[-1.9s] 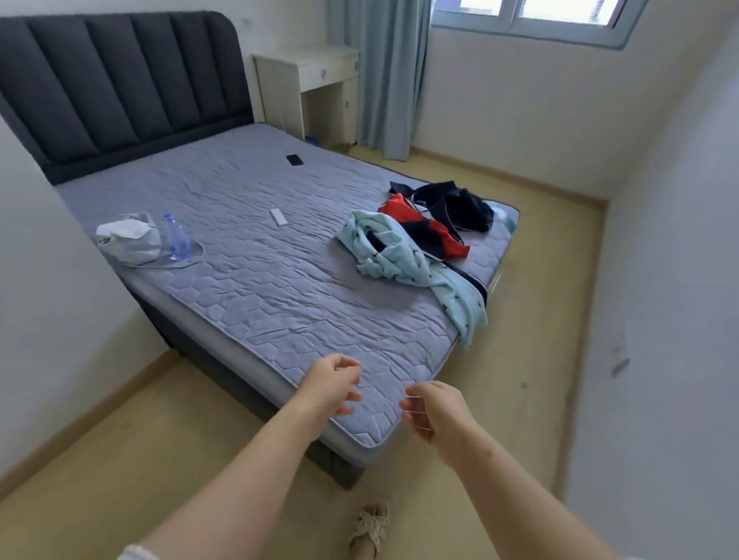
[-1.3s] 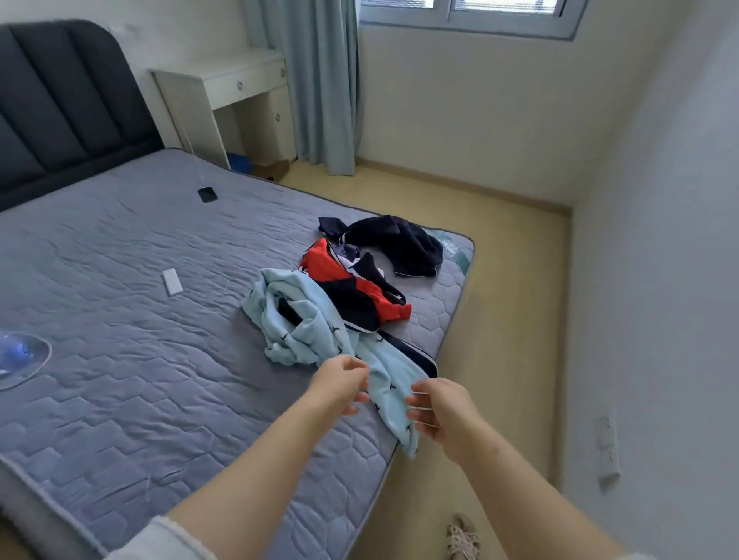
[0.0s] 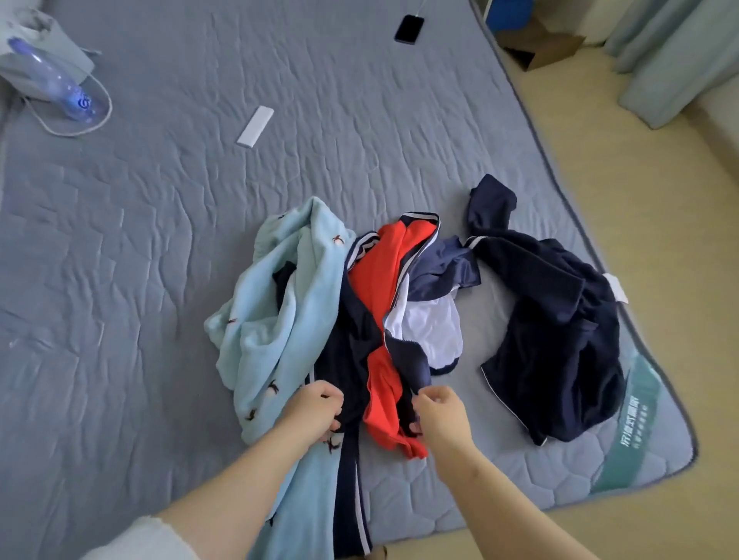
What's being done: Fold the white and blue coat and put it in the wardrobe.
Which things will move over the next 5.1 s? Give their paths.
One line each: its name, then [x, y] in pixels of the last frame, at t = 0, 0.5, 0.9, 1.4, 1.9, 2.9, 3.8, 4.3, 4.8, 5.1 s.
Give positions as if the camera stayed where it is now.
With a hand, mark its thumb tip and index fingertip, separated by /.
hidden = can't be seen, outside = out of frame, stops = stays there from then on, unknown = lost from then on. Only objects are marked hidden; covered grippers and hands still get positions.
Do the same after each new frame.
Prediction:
white and navy zip jacket: [425, 318] [423, 328] [457, 280] hidden hidden outside outside outside outside outside
left hand: [332, 398]/[347, 398] [344, 365]/[363, 357] [529, 55]/[522, 84] unknown
right hand: [422, 405]/[418, 399] [432, 314]/[425, 324] outside unknown

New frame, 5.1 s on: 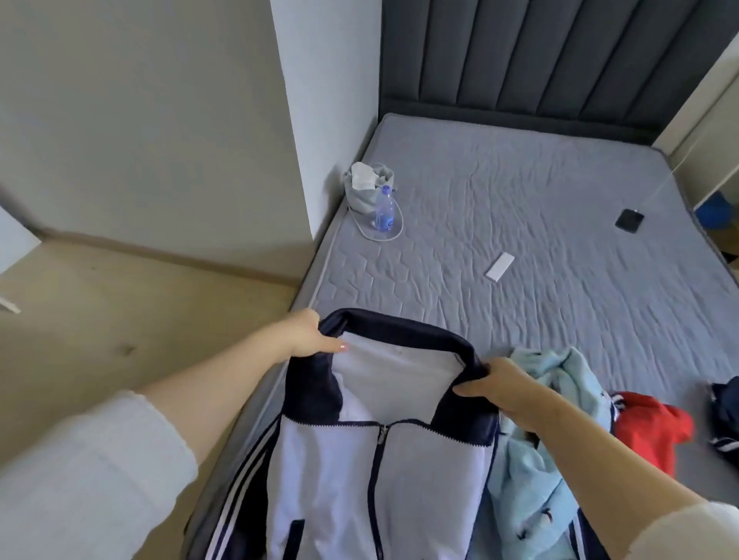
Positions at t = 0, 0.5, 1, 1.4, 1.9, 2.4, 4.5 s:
white and navy zip jacket: [375, 450] [374, 415] [375, 419] [373, 434] [375, 444] [370, 442] [378, 432]
left hand: [349, 346]/[318, 349] [362, 334]/[345, 310] [321, 489]/[318, 476] [305, 505]/[303, 499] [276, 539]/[277, 518] [261, 490]/[256, 478] [309, 393]/[307, 392]
right hand: [458, 394]/[457, 386] [418, 353]/[437, 331] [413, 521]/[421, 501] [410, 547]/[424, 512] outside/[437, 552] [396, 511]/[406, 489] [393, 465]/[396, 462]

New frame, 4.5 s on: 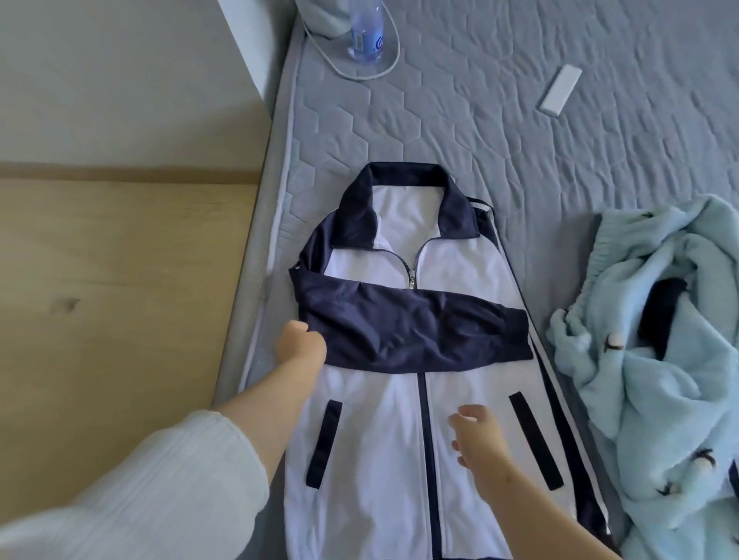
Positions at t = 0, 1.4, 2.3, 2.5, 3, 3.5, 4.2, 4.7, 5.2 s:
white and navy zip jacket: [418, 369] [380, 344] [418, 342] [422, 337] [411, 338] [406, 337] [391, 336] [390, 334] [394, 330]
left hand: [305, 334]/[302, 330] [281, 307]/[252, 289] [389, 348]/[371, 326] [410, 310]/[405, 291] [419, 303]/[427, 310] [422, 299]/[437, 311] [335, 350]/[329, 341] [308, 311]/[310, 303] [301, 297]/[300, 283]
right hand: [452, 419]/[453, 408] [453, 308]/[467, 302] [585, 319]/[574, 328] [627, 267]/[614, 273] [476, 354]/[492, 320] [500, 321]/[492, 318] [440, 289]/[426, 287] [456, 288]/[451, 294] [478, 310]/[474, 309]

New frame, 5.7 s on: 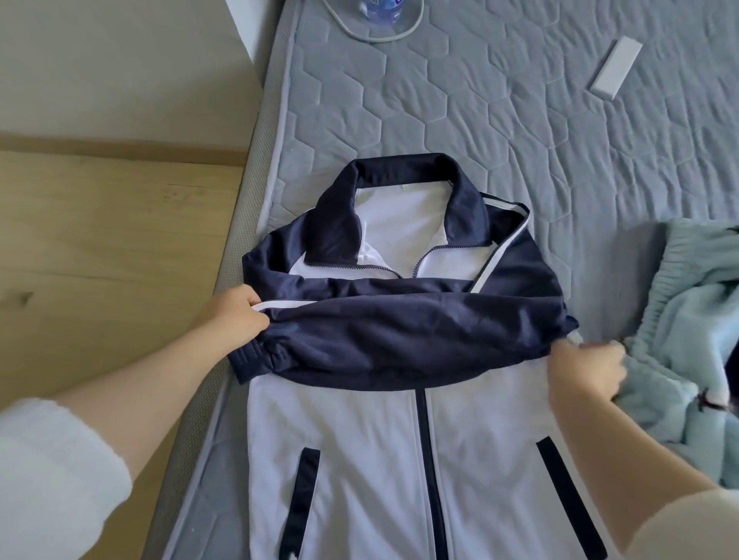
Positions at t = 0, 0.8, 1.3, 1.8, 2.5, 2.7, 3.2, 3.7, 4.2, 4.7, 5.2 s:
white and navy zip jacket: [413, 369] [411, 356] [418, 388] [421, 406] [437, 487] outside outside [432, 461] [427, 439] [414, 418] [432, 419]
left hand: [254, 318]/[259, 310] [251, 312]/[256, 297] [335, 463]/[358, 424] outside outside outside [317, 530]/[343, 510] [315, 432]/[337, 380] [299, 353]/[291, 353] [273, 333]/[254, 321] [412, 345]/[414, 296]
right hand: [552, 350]/[567, 347] [534, 259]/[548, 222] [453, 484]/[447, 428] outside outside outside [618, 524]/[603, 509] [526, 448]/[518, 385] [494, 362]/[501, 334] [497, 320]/[494, 322] [480, 516]/[472, 549]

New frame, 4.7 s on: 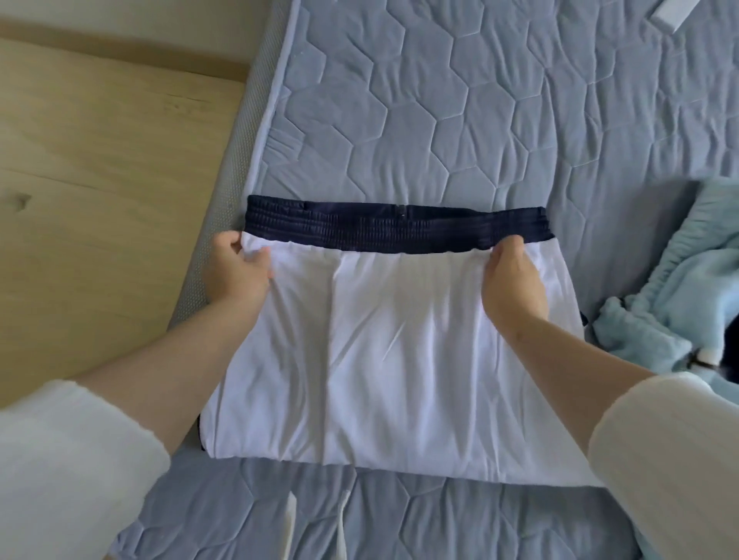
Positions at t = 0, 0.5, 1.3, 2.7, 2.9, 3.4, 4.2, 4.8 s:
white and navy zip jacket: [398, 346] [416, 351] [423, 374] [418, 402] [419, 408] [419, 397] [284, 433] hidden
left hand: [264, 247]/[246, 234] [406, 277]/[415, 226] [386, 315]/[375, 301] [314, 435]/[293, 425] [313, 397]/[287, 387] [319, 375]/[273, 366] outside unknown
right hand: [498, 260]/[495, 261] [450, 443]/[438, 472] [488, 404]/[496, 396] [507, 478]/[513, 487] [506, 438]/[529, 444] [507, 404]/[527, 411] [527, 311]/[554, 369] unknown

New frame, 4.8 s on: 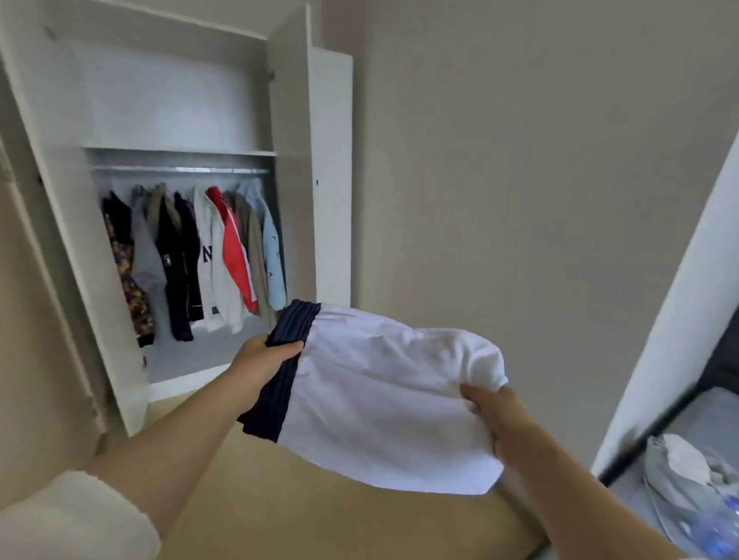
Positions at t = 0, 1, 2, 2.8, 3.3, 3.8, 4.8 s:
white and navy zip jacket: [381, 395] [202, 247] [155, 142] [160, 142] [160, 135] [140, 135] [113, 134]
left hand: [303, 339]/[297, 342] [147, 220]/[142, 228] [111, 120]/[109, 125] [121, 133]/[109, 135] [143, 120]/[142, 131] [127, 133]/[129, 134] [100, 131]/[97, 130]
right hand: [460, 391]/[464, 388] [239, 225]/[245, 234] [183, 128]/[188, 128] [185, 135]/[183, 137] [168, 134]/[169, 136] [148, 138]/[144, 134] [125, 131]/[121, 130]

